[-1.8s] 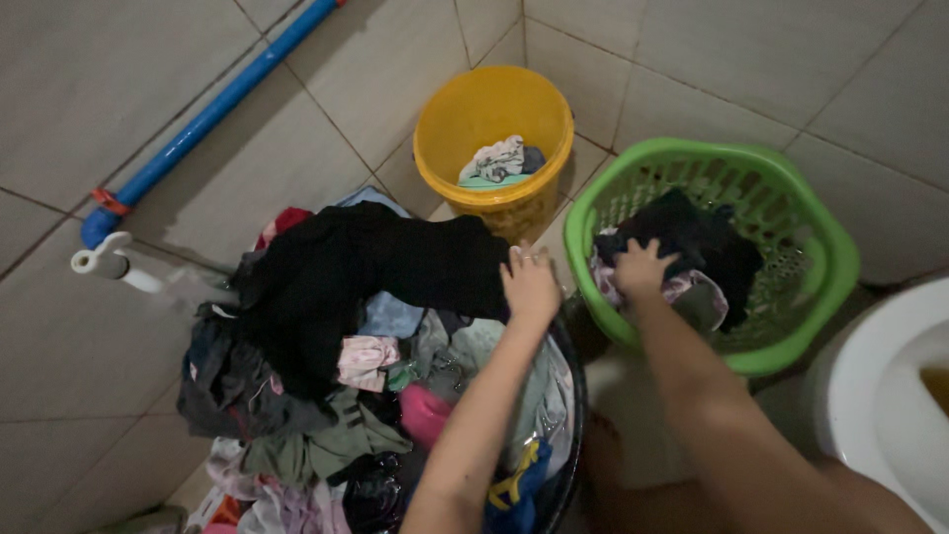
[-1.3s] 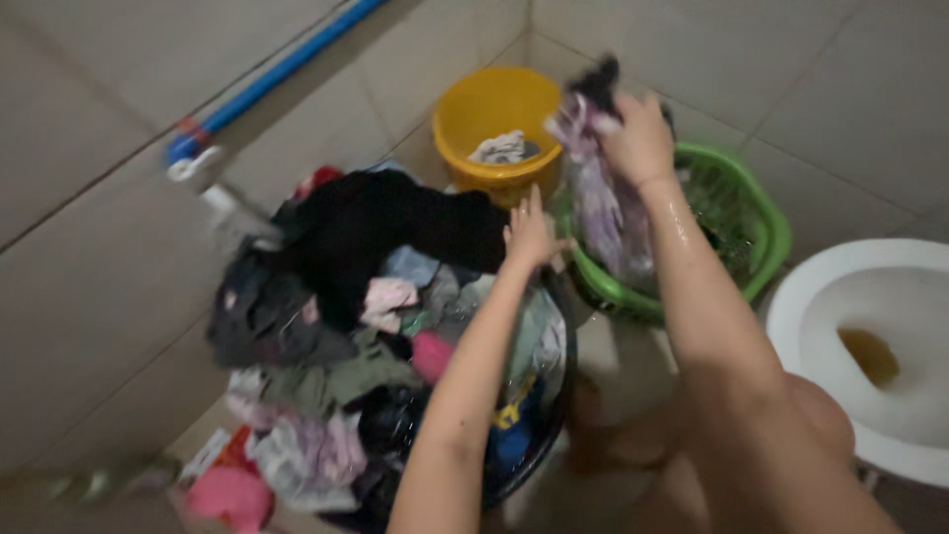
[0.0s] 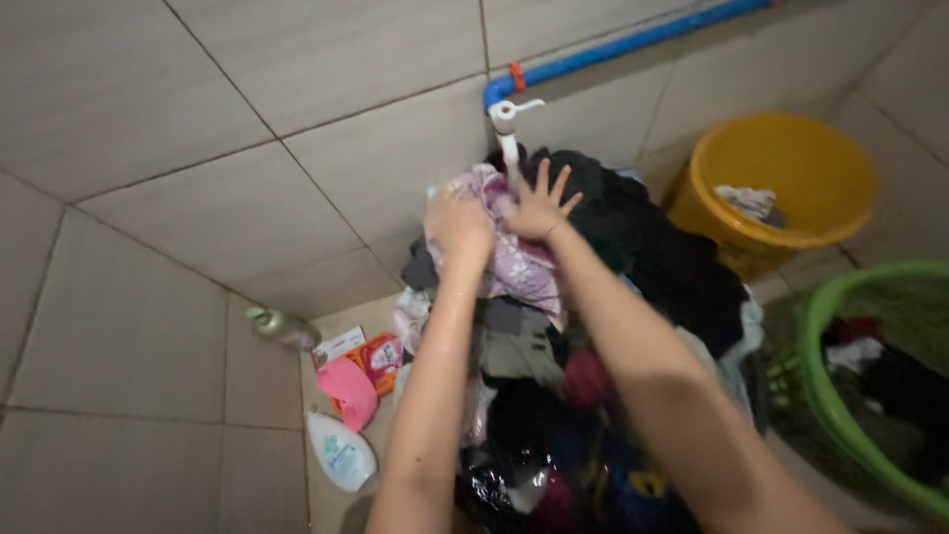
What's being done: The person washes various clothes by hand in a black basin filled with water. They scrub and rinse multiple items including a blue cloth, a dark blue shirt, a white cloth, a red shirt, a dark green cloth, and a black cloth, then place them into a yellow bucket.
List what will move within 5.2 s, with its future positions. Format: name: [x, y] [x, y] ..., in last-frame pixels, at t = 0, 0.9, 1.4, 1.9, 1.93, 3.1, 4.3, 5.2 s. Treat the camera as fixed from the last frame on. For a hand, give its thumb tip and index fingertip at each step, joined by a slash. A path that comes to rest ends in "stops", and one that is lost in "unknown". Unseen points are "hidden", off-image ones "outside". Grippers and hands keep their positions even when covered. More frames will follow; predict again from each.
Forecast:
bunch of olive green and black clothes: [908, 403] [908, 403] [908, 403] [908, 403] [903, 426] [670, 357] [665, 343] [665, 343]
bunch of red and white cloths: [854, 346] [854, 346] [854, 346] [854, 346] [854, 346] [854, 346] [841, 371] [574, 447]
small teal blue cloth: hidden hidden hidden [856, 379] [856, 379] [856, 379] hidden [630, 409]
left hand: [480, 220]/[470, 206] [559, 248]/[540, 219] [811, 334]/[833, 295] [824, 401]/[856, 369] [820, 397]/[854, 365] [605, 333]/[608, 294] [819, 350]/[838, 325] [557, 453]/[570, 398]
right hand: [499, 215]/[517, 162] [525, 231]/[538, 194] [848, 302]/[911, 274] [862, 406]/[859, 391] [865, 404]/[861, 391] [684, 320]/[704, 266] [854, 361]/[855, 345] [576, 418]/[567, 381]

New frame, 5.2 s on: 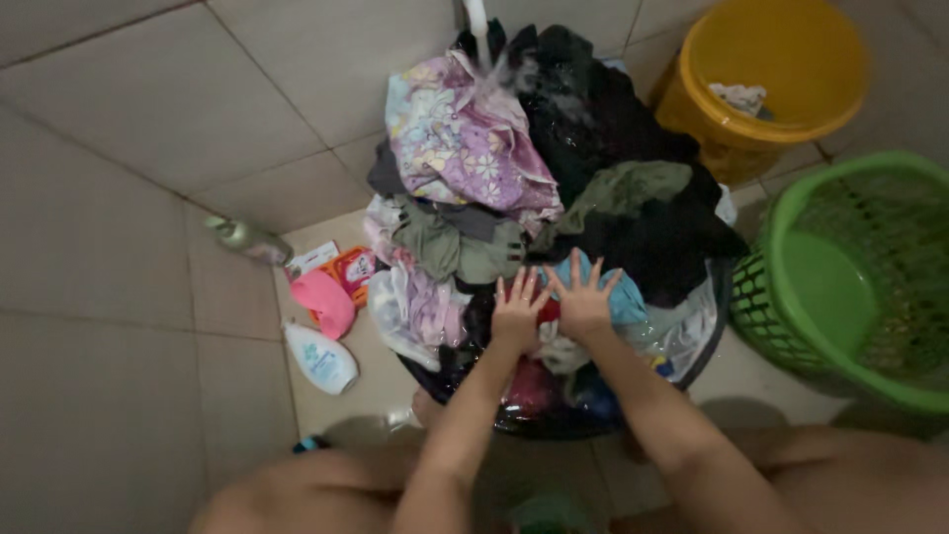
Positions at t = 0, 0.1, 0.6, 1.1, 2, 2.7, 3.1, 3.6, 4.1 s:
small teal blue cloth: [611, 291] [606, 289] [606, 298] [594, 299] [577, 294] [557, 288] [559, 285] [561, 255] [543, 305]
left hand: [538, 336]/[552, 284] [545, 326]/[553, 280] [560, 319]/[560, 288] [549, 296]/[568, 259] [547, 302]/[547, 290] [545, 290]/[539, 282] [550, 295]/[545, 274] [527, 272]/[541, 259] [533, 311]/[518, 311]
right hand: [557, 303]/[549, 267] [560, 305]/[554, 272] [555, 301]/[562, 283] [561, 317]/[568, 276] [588, 264]/[584, 257] [568, 293]/[576, 277] [572, 276]/[574, 279] [607, 202]/[602, 209] [553, 324]/[563, 286]

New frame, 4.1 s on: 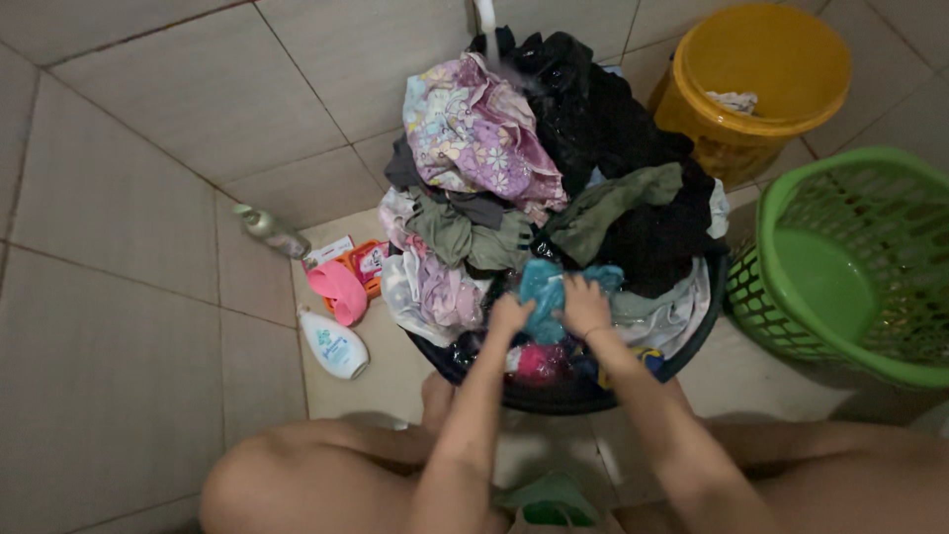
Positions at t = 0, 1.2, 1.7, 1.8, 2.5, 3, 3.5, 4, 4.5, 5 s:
small teal blue cloth: [547, 297] [550, 299] [556, 284] [559, 287] [542, 252] [552, 274] [540, 295] [562, 227] [552, 293] [559, 293]
left hand: [538, 302]/[523, 303] [541, 300]/[534, 299] [543, 270]/[536, 259] [548, 270]/[534, 245] [514, 211]/[541, 216] [481, 257]/[487, 245] [545, 302]/[541, 296] [520, 213]/[520, 212] [509, 270]/[505, 269] [535, 303]/[532, 305]
right hand: [556, 313]/[566, 278] [546, 319]/[555, 295] [569, 273]/[560, 264] [574, 244]/[571, 247] [564, 282]/[545, 266] [629, 261]/[618, 255] [569, 307]/[564, 297] [602, 227]/[616, 202] [573, 281]/[588, 259] [562, 271]/[553, 269]

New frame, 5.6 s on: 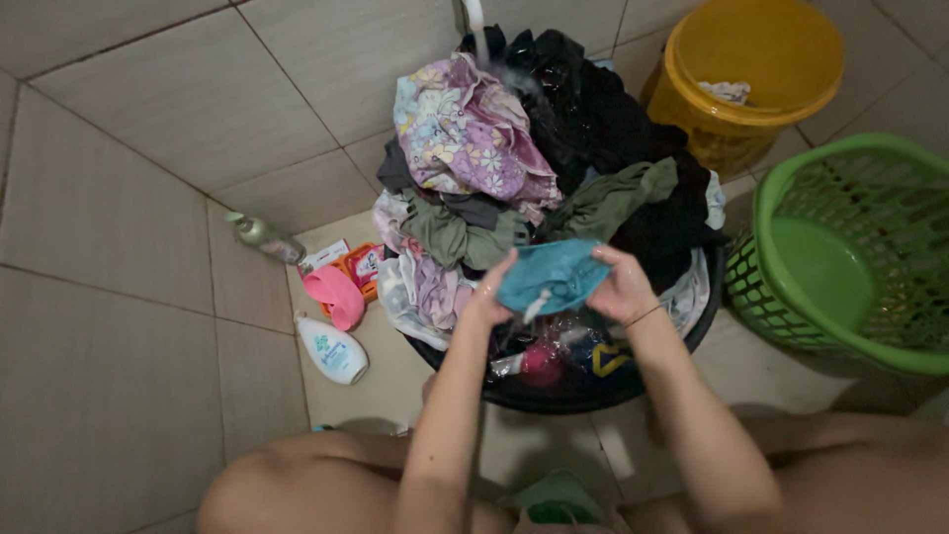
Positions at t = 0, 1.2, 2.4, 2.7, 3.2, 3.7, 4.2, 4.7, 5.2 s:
small teal blue cloth: [552, 277] [552, 270] [534, 264] [558, 270] [551, 320] [564, 230] [553, 256] [560, 250] [766, 17]
left hand: [514, 250]/[539, 262] [499, 301]/[493, 285] [499, 225]/[520, 227] [547, 236]/[558, 254] [538, 310]/[533, 292] [568, 280]/[560, 243] [567, 221]/[570, 222] [557, 235]/[554, 224] [590, 227]/[580, 211]
right hand: [591, 251]/[568, 247] [612, 282]/[611, 286] [561, 278]/[576, 250] [571, 235]/[570, 258] [558, 300]/[568, 293] [625, 190]/[605, 196] [565, 249]/[542, 249] [535, 281]/[549, 273] [744, 85]/[725, 65]

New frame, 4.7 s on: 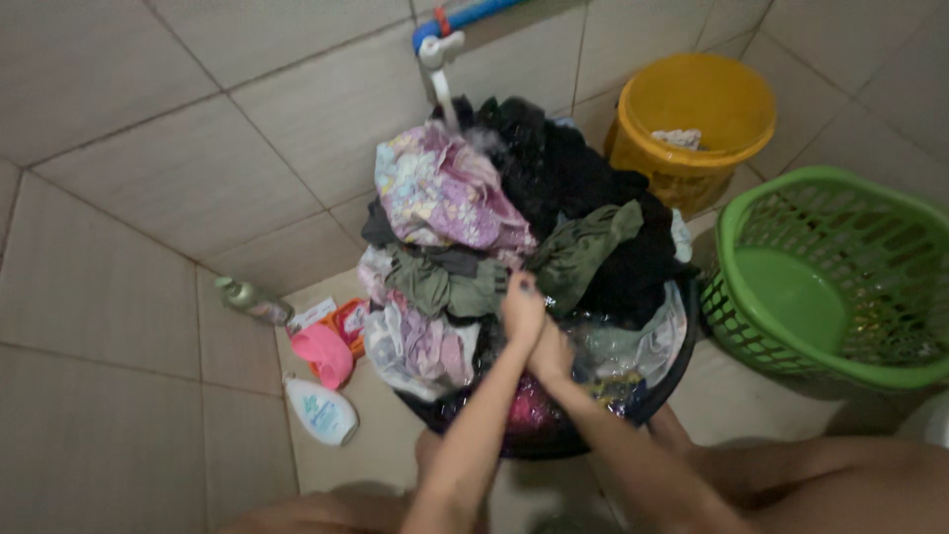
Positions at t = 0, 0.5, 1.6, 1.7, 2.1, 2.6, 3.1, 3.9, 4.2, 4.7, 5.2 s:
small teal blue cloth: [537, 304] [680, 100] [663, 152] stops
navy garment with yellow trim: [614, 395] [614, 395] [531, 338] [523, 366] [531, 355] [510, 316] [508, 339] [505, 338] [511, 332] [487, 350] [508, 339]
left hand: [532, 290]/[529, 281] [562, 281]/[552, 267] [506, 323]/[505, 320] [525, 360]/[512, 348] [540, 377]/[534, 357] [486, 326]/[491, 310] [498, 390]/[491, 363] [517, 315]/[515, 319] [511, 331]/[511, 320] [494, 325]/[496, 312] [524, 327]/[517, 323]
right hand: [516, 336]/[529, 327] [673, 153]/[656, 137] [573, 286]/[569, 284] [540, 324]/[537, 322] [532, 358]/[527, 352] [561, 248]/[563, 224] [514, 378]/[515, 366] [525, 333]/[527, 333] [548, 315]/[545, 313] [505, 349]/[514, 341] [535, 317]/[532, 319]

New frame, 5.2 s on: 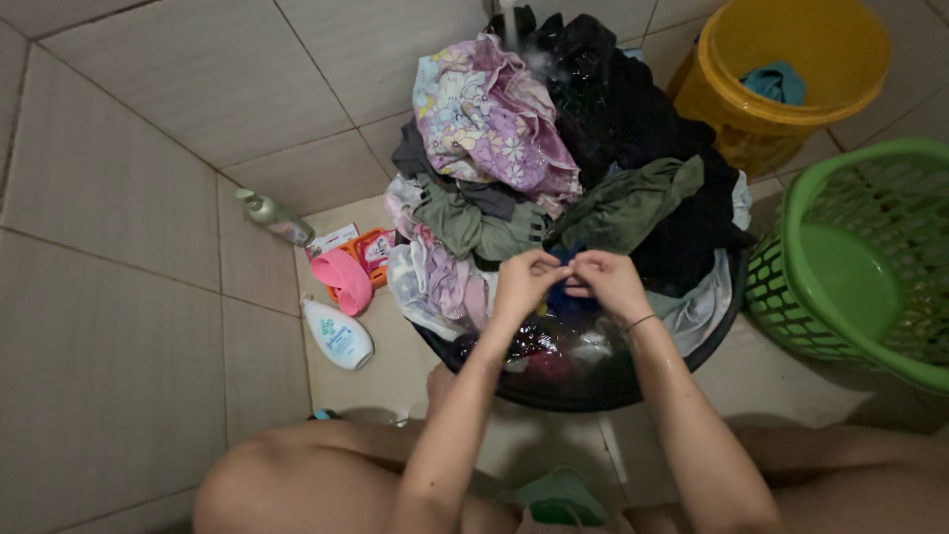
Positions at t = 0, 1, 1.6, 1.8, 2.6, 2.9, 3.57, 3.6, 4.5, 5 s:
navy garment with yellow trim: [566, 282] [555, 273] [563, 279] [569, 262] [558, 277] [542, 306] [561, 314] [561, 318] [556, 272] [568, 286]
left hand: [565, 272]/[556, 267] [554, 230]/[556, 226] [567, 260]/[561, 251] [528, 231]/[527, 226] [523, 256]/[535, 264] [479, 237]/[495, 239] [552, 311]/[544, 311] [551, 310]/[544, 310] [530, 236]/[535, 254] [556, 255]/[557, 271]
right hand: [576, 263]/[572, 264] [581, 284]/[574, 277] [593, 238]/[601, 254] [627, 226]/[604, 236] [609, 252]/[575, 251] [578, 326]/[583, 320] [572, 342]/[565, 311] [571, 342]/[564, 310] [581, 248]/[597, 242] [558, 325]/[568, 289]

